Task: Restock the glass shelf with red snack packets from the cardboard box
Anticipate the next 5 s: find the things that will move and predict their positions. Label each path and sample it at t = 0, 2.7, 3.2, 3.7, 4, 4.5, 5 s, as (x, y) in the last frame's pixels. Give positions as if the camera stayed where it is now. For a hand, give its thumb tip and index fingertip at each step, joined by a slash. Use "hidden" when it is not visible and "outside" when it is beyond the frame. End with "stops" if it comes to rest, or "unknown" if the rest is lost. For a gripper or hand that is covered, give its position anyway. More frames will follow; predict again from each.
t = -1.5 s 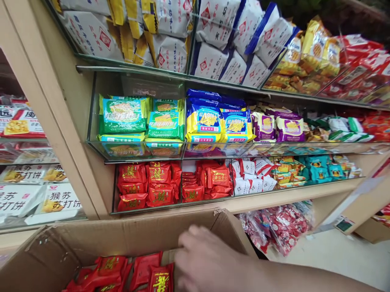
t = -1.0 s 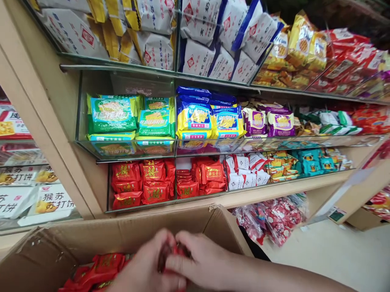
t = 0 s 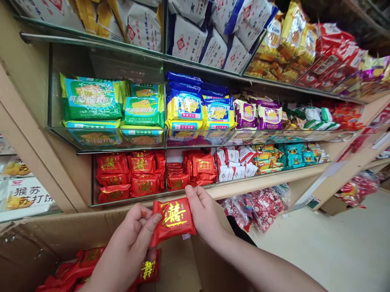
red snack packet with gold character: hidden hidden hidden (200, 291) (199, 253) (201, 241) (185, 235)
right hand: (189, 189)/(190, 202) (186, 173)/(183, 176) (188, 269)/(192, 262) (194, 272)/(193, 252) (196, 218)/(199, 231) (201, 208)/(204, 220) (197, 209)/(197, 216)

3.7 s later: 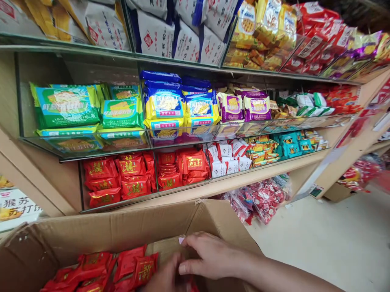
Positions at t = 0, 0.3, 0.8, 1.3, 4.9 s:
red snack packet with gold character: (190, 286) (186, 250) (186, 238) (170, 233) hidden
left hand: (194, 267)/(193, 264) (189, 223)/(177, 215) (182, 222)/(175, 223) (159, 215)/(163, 227) unknown
right hand: (183, 268)/(185, 249) (184, 216)/(188, 228) (186, 205)/(191, 216) (183, 206)/(184, 213) (155, 247)/(163, 238)

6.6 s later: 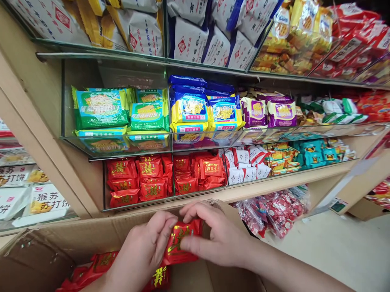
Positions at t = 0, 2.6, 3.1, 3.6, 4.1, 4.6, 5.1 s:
red snack packet with gold character: hidden hidden hidden hidden (209, 215) (197, 206) (202, 215)
right hand: (184, 242)/(186, 228) (196, 260)/(196, 260) (201, 278)/(196, 258) (198, 269)/(196, 258) (218, 191)/(216, 202) (214, 179)/(214, 196) (224, 186)/(224, 203)

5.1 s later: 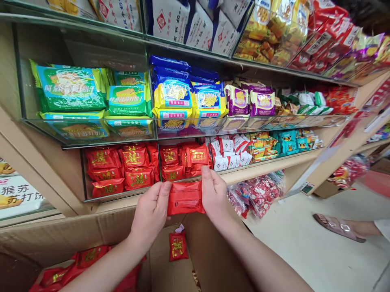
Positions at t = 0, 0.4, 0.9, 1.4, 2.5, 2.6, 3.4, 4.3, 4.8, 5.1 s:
red snack packet with gold character: (185, 198) (187, 221) (193, 207) (188, 202) hidden hidden hidden hidden hidden hidden
red snack packet with gold character: (178, 246) (178, 246) (178, 246) (178, 246) (178, 246) (178, 246) (181, 238) (199, 187) (190, 196) (185, 195)
left hand: (171, 185)/(170, 201) (180, 205)/(189, 208) (190, 206)/(184, 194) (179, 205)/(180, 196) (164, 193)/(167, 198) (165, 194)/(167, 199) (177, 256)/(186, 232) (203, 197)/(185, 174) (177, 187)/(171, 186) (168, 185)/(168, 199)
right hand: (206, 170)/(207, 186) (185, 252)/(206, 238) (203, 208)/(200, 192) (190, 195)/(185, 184) (171, 149)/(168, 150) (169, 149)/(167, 150) (178, 183)/(179, 183) (205, 171)/(201, 182) (199, 176)/(202, 188) (198, 176)/(196, 187)

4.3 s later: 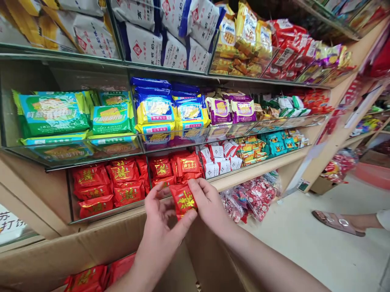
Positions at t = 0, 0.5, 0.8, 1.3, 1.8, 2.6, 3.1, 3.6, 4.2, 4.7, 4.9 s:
red snack packet with gold character: (184, 200) (176, 208) (172, 208) (172, 212) (169, 183) hidden hidden hidden hidden hidden hidden
red snack packet with gold character: (122, 268) (122, 268) (122, 268) (122, 268) (122, 268) (122, 268) (122, 268) (127, 280) (146, 259) (163, 210) (162, 212)
left hand: (189, 209)/(171, 186) (164, 200)/(159, 200) (156, 200)/(156, 214) (155, 200)/(154, 215) (149, 197)/(149, 198) (156, 198)/(156, 203) (160, 193)/(160, 196) (165, 197)/(165, 200) (156, 188)/(164, 196) (159, 190)/(150, 207) (153, 190)/(145, 205)
right hand: (190, 182)/(188, 193) (186, 188)/(189, 199) (184, 187)/(183, 199) (189, 192)/(188, 202) (169, 186)/(166, 180) (161, 168)/(161, 169) (156, 257)/(159, 248) outside (149, 272)/(146, 249) (177, 189)/(165, 204) (177, 191)/(176, 204)

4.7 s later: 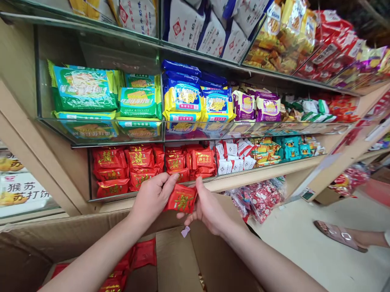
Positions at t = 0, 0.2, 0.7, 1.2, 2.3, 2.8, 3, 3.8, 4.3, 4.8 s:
red snack packet with gold character: (182, 199) (181, 200) (189, 207) (204, 219) (178, 156) (174, 158) stops
left hand: (178, 178)/(169, 194) (172, 178)/(164, 192) (178, 186)/(174, 202) (191, 213)/(189, 196) (186, 194)/(179, 178) (188, 191)/(177, 170) (189, 192)/(177, 170) (187, 190)/(185, 195) stops
right hand: (196, 180)/(182, 193) (196, 182)/(193, 194) (203, 184)/(199, 198) (203, 190)/(212, 205) (184, 160)/(180, 155) (181, 159)/(182, 160) (182, 164)/(181, 158) (126, 279)/(122, 265) (141, 275)/(130, 259) (166, 258)/(162, 245)

